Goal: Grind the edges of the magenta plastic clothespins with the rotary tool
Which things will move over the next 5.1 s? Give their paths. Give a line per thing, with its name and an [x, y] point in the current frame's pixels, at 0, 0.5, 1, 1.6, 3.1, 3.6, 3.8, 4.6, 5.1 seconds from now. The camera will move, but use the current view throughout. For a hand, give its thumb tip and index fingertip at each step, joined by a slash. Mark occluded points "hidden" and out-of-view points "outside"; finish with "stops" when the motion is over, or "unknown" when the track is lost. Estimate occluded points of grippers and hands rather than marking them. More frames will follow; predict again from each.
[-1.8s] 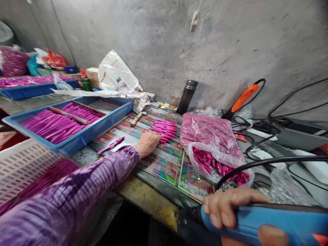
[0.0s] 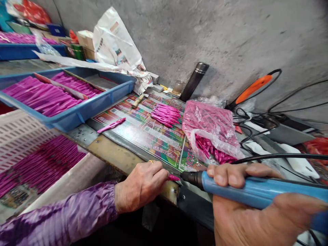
blue rotary tool: [261, 193] [256, 191] [271, 193] [283, 182] [264, 193] [258, 198] [258, 198] [255, 195] [260, 199]
left hand: [167, 176]/[165, 182] [166, 176]/[167, 178] [165, 178]/[172, 175] [165, 180]/[171, 177] [164, 180]/[169, 179] [168, 181]/[168, 182] [167, 182]/[169, 181] [166, 179]/[172, 175] [165, 179]/[171, 175]
right hand: outside/[253, 177] outside/[247, 177] [322, 190]/[264, 178] [254, 159]/[252, 163] [319, 199]/[249, 174] outside/[250, 183] outside/[251, 184] outside/[247, 183] outside/[253, 181]

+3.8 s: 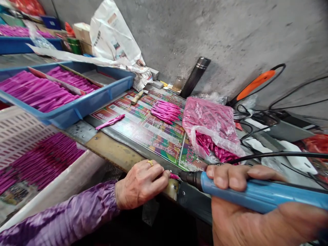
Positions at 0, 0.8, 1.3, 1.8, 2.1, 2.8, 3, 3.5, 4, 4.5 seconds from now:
blue rotary tool: [261, 195] [259, 191] [263, 196] [268, 198] [274, 207] [261, 243] [251, 243] [234, 234] [227, 230] [223, 220]
magenta plastic clothespin: [170, 176] [169, 175] [170, 175] [170, 175] [170, 174] [150, 189] [153, 193] [155, 193] [156, 192] [158, 189]
left hand: [167, 178]/[169, 177] [166, 175]/[172, 171] [165, 176]/[171, 172] [166, 178]/[171, 174] [165, 177]/[169, 174] [161, 192]/[155, 194] [165, 196]/[157, 197] [164, 197]/[159, 198] [165, 193]/[158, 198] [162, 191]/[158, 197]

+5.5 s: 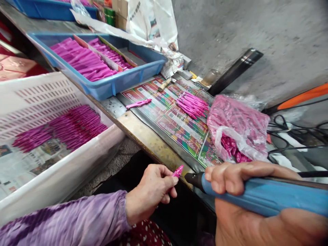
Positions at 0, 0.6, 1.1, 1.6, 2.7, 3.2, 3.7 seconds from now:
blue rotary tool: [264, 196] [253, 196] [245, 180] hidden hidden hidden [287, 237]
left hand: [177, 179]/[176, 183] [176, 179]/[175, 182] [176, 178]/[175, 183] [176, 178]/[175, 183] [186, 185]/[174, 185] stops
right hand: [309, 186]/[244, 182] [309, 210]/[249, 179] unknown

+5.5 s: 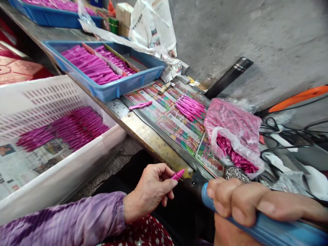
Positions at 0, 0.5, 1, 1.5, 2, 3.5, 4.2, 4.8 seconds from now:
blue rotary tool: [264, 226] [265, 233] [279, 226] [304, 190] [310, 177] [299, 193] [299, 200] [298, 201]
magenta plastic clothespin: [176, 177] [176, 176] [175, 176] [174, 168] [173, 168] [191, 170] [194, 172] [194, 172]
left hand: [184, 182]/[176, 182] [181, 179]/[177, 176] [186, 176]/[174, 181] [184, 171]/[172, 176] [181, 170]/[174, 174] [190, 169]/[189, 170] [189, 173]/[195, 169] [189, 173]/[195, 171]
right hand: [310, 242]/[271, 218] [281, 242]/[270, 237] [326, 237]/[290, 217] [295, 172]/[280, 172] [282, 152]/[277, 157] outside/[305, 183] outside/[308, 189] outside/[305, 188]

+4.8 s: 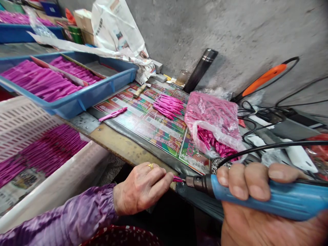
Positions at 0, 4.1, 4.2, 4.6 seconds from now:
blue rotary tool: [269, 196] [242, 199] [240, 198] [223, 201]
magenta plastic clothespin: [174, 179] [147, 183] [145, 184] [142, 188]
left hand: [168, 182]/[175, 177] [160, 180]/[159, 185] [163, 180]/[160, 184] [163, 182]/[156, 184]
right hand: outside/[273, 179] [286, 185]/[248, 166] [283, 194]/[242, 166] unknown

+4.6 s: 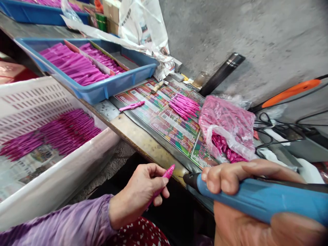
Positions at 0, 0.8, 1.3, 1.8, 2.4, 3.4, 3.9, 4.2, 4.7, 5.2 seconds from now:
blue rotary tool: [264, 199] [232, 179] [223, 173] [215, 158] [257, 188] [307, 188] [297, 182] [299, 177] [291, 158] [304, 173]
magenta plastic clothespin: [165, 178] [165, 172] [166, 171] [165, 171] [152, 148] [132, 109] stops
magenta plastic clothespin: hidden hidden hidden hidden hidden hidden [181, 115] [181, 117] [181, 115] [180, 138]
left hand: [177, 177]/[167, 178] [171, 174]/[167, 177] [169, 175]/[168, 178] [168, 175]/[167, 178] [153, 149]/[155, 152] [177, 111]/[177, 115] [181, 115]/[181, 117] [180, 119]/[180, 119] [181, 116]/[182, 117] [183, 140]/[183, 142]

